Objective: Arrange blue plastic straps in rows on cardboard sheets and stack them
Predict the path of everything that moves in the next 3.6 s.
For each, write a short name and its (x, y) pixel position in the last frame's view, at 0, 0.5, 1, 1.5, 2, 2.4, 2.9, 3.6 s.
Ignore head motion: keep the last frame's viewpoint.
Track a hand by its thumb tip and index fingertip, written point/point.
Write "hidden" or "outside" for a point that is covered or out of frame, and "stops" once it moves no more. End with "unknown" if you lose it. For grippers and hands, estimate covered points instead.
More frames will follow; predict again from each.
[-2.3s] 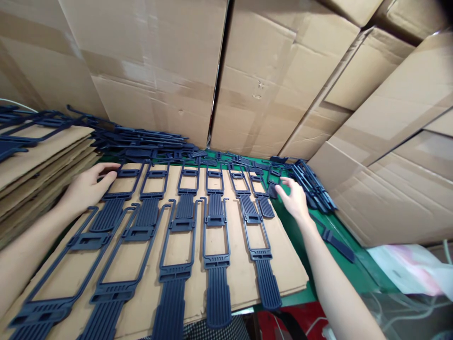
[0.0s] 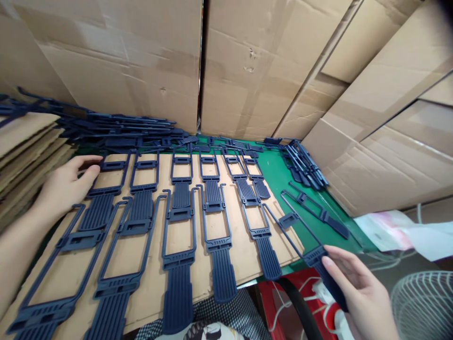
blue plastic strap: (306, 248) (289, 240) (280, 231) (276, 227) (274, 223) stops
right hand: (325, 262)/(327, 249) (301, 259)/(299, 242) (287, 251)/(287, 229) (280, 246)/(281, 228) (259, 249)/(256, 238) (256, 254)/(253, 238) (254, 254)/(249, 237) (252, 252)/(247, 236)

